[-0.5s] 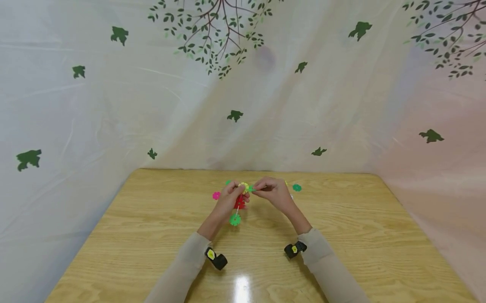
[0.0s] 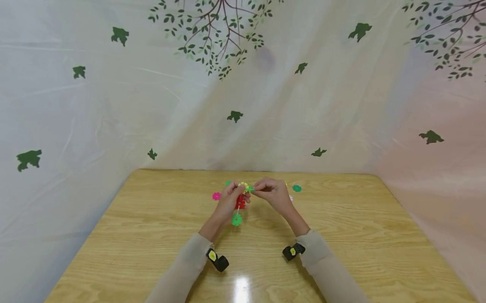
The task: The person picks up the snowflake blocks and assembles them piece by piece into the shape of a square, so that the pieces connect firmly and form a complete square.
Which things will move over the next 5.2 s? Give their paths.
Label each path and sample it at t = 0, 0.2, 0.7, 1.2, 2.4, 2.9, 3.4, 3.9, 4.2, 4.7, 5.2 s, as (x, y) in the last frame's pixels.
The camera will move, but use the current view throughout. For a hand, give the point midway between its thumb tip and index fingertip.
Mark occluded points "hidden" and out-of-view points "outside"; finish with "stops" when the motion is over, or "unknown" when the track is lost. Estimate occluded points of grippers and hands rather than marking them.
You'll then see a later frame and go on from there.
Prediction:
white snowflake block: (291, 199) (291, 199) (291, 199) (291, 199) (287, 198) (288, 199) (286, 197) (271, 188) (263, 188) (257, 192) (256, 193)
left hand: (245, 187) (245, 188) (247, 192) (252, 194) (250, 196) (250, 195) (250, 193) stops
right hand: (253, 192) (253, 192) (253, 194) (253, 196) (288, 194) (287, 198) (286, 195) (271, 185) (264, 185) (258, 189) (257, 190)

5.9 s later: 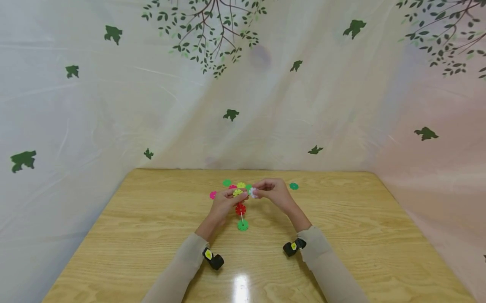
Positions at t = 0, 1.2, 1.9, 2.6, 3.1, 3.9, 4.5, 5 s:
green snowflake block: (264, 190) (264, 190) (264, 190) (265, 190) (265, 193) (256, 189) (256, 190) (252, 192)
right hand: (254, 189) (257, 186) (269, 184) (263, 189) (264, 194) (258, 188) (257, 190) (253, 192)

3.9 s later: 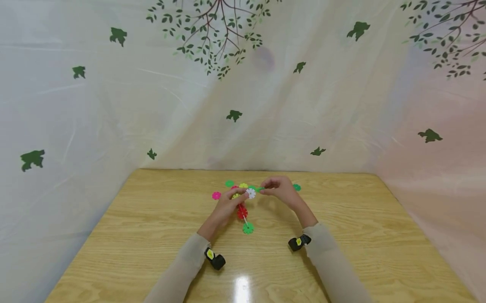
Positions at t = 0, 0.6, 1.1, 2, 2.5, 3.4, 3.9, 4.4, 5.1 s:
white snowflake block: (251, 194) (251, 194) (248, 195) (249, 198) (248, 198) (244, 200) stops
right hand: (261, 189) (260, 191) (256, 193) (255, 195) (255, 193) (264, 180) (256, 186) (251, 188) (255, 190)

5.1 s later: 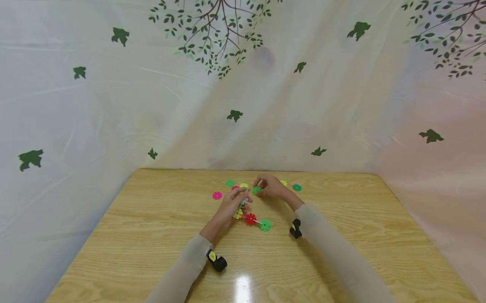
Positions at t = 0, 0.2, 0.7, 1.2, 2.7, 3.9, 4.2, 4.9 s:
green snowflake block: (257, 190) (254, 188) (254, 182) (252, 187) (251, 188) (246, 192) stops
right hand: (256, 190) (255, 187) (255, 180) (254, 183) (253, 186) (282, 176) (291, 181) (296, 188)

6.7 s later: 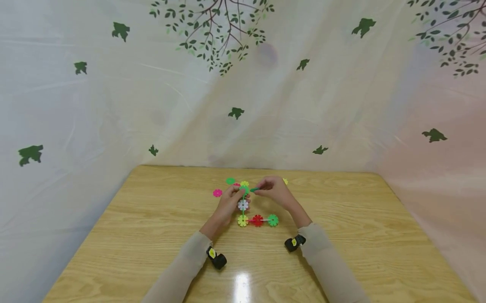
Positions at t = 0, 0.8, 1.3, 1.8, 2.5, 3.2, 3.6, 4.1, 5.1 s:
teal snowflake block: (255, 189) (254, 191) (254, 191) (251, 190) (250, 189) (249, 190) (249, 189) (248, 190) (245, 191)
right hand: (256, 191) (255, 193) (255, 192) (253, 191) (253, 190) (252, 191) (251, 190) (256, 185) (281, 181)

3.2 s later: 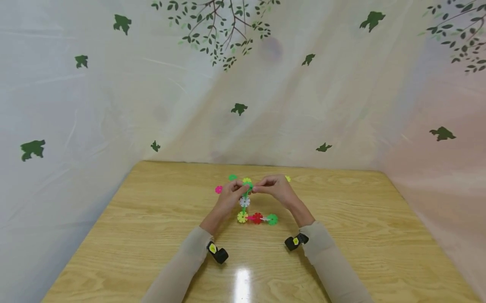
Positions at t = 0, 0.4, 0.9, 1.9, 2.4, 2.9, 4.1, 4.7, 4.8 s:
yellow snowflake block: (288, 178) (288, 178) (287, 179) (285, 179) (285, 181) (268, 178) (258, 186) stops
right hand: (255, 189) (254, 188) (258, 183) (284, 179) (284, 182) (268, 176) (258, 184) stops

